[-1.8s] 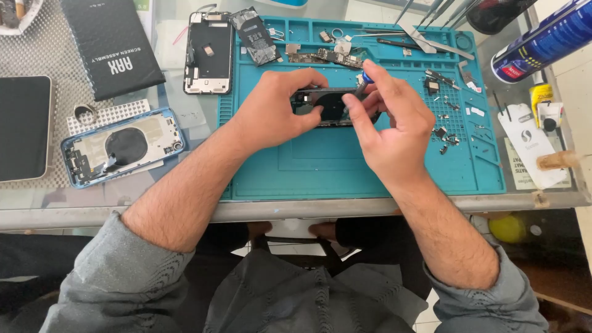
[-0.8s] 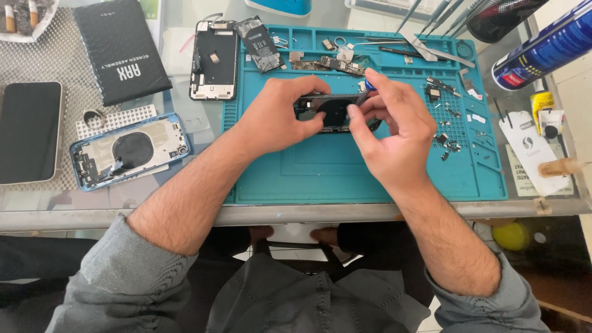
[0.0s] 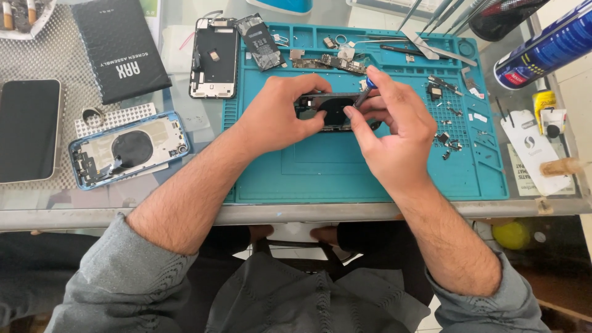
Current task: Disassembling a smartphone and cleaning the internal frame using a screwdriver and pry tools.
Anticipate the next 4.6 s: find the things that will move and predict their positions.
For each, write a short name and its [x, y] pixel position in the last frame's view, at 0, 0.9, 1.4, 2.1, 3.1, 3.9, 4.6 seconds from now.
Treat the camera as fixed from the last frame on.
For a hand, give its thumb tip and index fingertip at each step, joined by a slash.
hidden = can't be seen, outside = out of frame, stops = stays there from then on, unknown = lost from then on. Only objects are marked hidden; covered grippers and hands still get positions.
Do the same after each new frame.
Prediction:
blue-capped precision screwdriver: [361, 98] [355, 100] [358, 98] [411, 94] [462, 138] [454, 26] [379, 17]
right hand: [350, 106]/[369, 72] [348, 112]/[366, 73] [351, 112]/[371, 73] [390, 110]/[452, 58] [453, 140]/[454, 132] [467, 6]/outside [387, 5]/[388, 3]

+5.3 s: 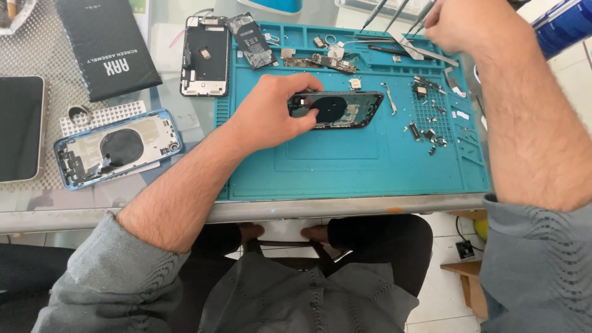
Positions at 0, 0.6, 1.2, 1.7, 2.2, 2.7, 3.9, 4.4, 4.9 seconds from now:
black tweezers: [390, 51] [389, 48] [418, 22] [505, 69] [399, 157] [369, 140] [365, 136] [368, 134] [427, 158]
right hand: [431, 34]/[423, 30] [400, 51]/[396, 47] [412, 19]/[416, 17] [518, 134]/[502, 87] [404, 172]/[386, 151] [369, 147]/[364, 140] [372, 146]/[362, 133] [388, 145]/[367, 136] [448, 171]/[418, 159]

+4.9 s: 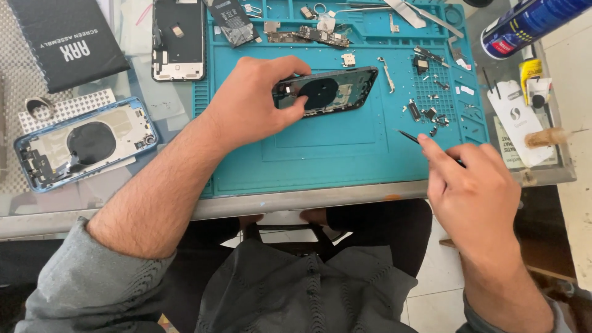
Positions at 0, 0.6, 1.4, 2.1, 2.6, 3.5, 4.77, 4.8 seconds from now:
black tweezers: [427, 145] [416, 134] [415, 134] [408, 134] [412, 133] [412, 136] [420, 127] [419, 128]
right hand: [450, 153]/[418, 142] [427, 138]/[411, 128] [438, 158]/[404, 125] [455, 165]/[399, 115] [441, 157]/[404, 123] [421, 149]/[402, 122] [411, 135]/[404, 114] [410, 136]/[405, 113]

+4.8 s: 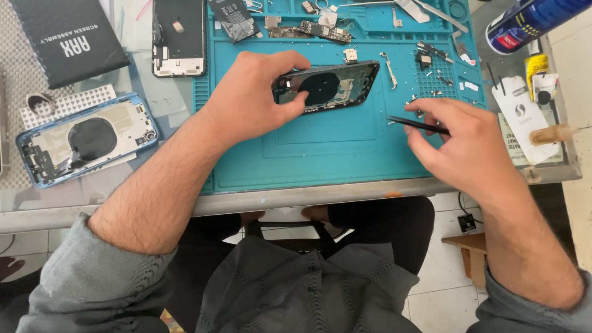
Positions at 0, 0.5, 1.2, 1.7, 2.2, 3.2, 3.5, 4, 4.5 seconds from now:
black tweezers: [421, 125] [354, 117] stops
right hand: [411, 133]/[406, 110] [360, 123]/[351, 110] [352, 122]/[343, 110] [363, 125]/[342, 110] [361, 124]/[342, 111] [364, 123]/[341, 109] [363, 122]/[342, 108] [357, 119]/[347, 107] [354, 120]/[346, 109]

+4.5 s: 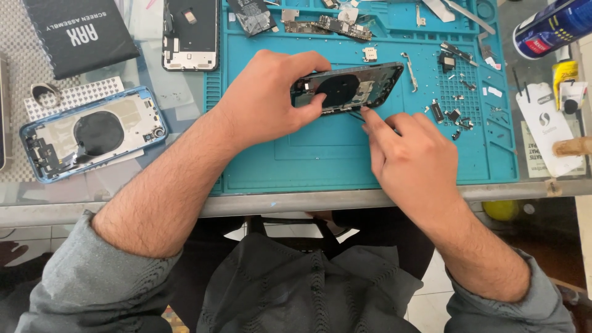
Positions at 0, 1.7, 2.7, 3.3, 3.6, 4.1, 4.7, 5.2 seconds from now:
black phone housing frame: [347, 89] [340, 102] [340, 98] [341, 96] [341, 96] [344, 99] [338, 77] [353, 66]
black tweezers: [368, 121] outside [428, 8] stops
thin metal spudger: [470, 16] hidden [456, 0] outside [462, 32] [396, 115] [414, 98] [433, 73]
left hand: [322, 96]/[325, 73] [321, 102]/[322, 80] [317, 101]/[324, 77] [317, 91]/[329, 69] [316, 92]/[327, 71] [316, 92]/[327, 68] [327, 50]/[329, 44] [357, 38]/[381, 45]
right hand: [372, 122]/[365, 111] outside [461, 8]/[466, 11] outside/[497, 4] [443, 89]/[427, 65] [399, 121]/[396, 106] [392, 106]/[382, 113] [431, 97]/[428, 80]

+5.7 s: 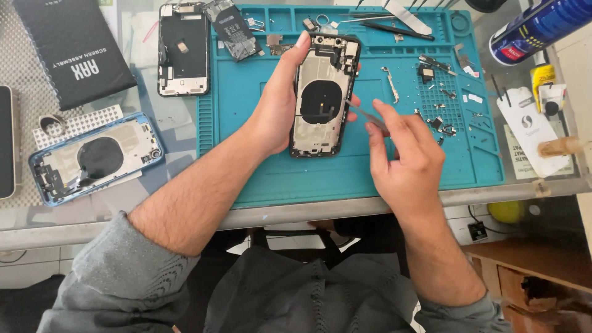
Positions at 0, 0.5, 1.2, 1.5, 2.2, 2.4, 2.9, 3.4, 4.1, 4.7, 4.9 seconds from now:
thin metal spudger: [372, 119] [356, 130] [350, 133] [352, 133] [354, 128] [356, 129] [468, 25] [414, 25] [422, 37] stops
flat metal pry blade: [408, 18] [408, 18] [408, 18] [408, 18] [408, 18] [408, 18] [408, 18] [408, 18] [440, 26] [474, 34] [432, 78]
left hand: [304, 38]/[360, 71] [304, 37]/[354, 73] [304, 37]/[347, 80] [306, 37]/[348, 80] [310, 42]/[348, 78] [311, 41]/[348, 78] [312, 42]/[351, 74] [310, 41]/[352, 81] [297, 40]/[358, 81] [301, 42]/[362, 75] [298, 44]/[365, 65]
right hand: [374, 123]/[373, 106] [361, 139]/[355, 130] [352, 142]/[347, 132] [353, 142]/[347, 132] [360, 140]/[354, 127] [360, 140]/[355, 126] [471, 30]/[466, 31] [419, 12]/[416, 19] unknown

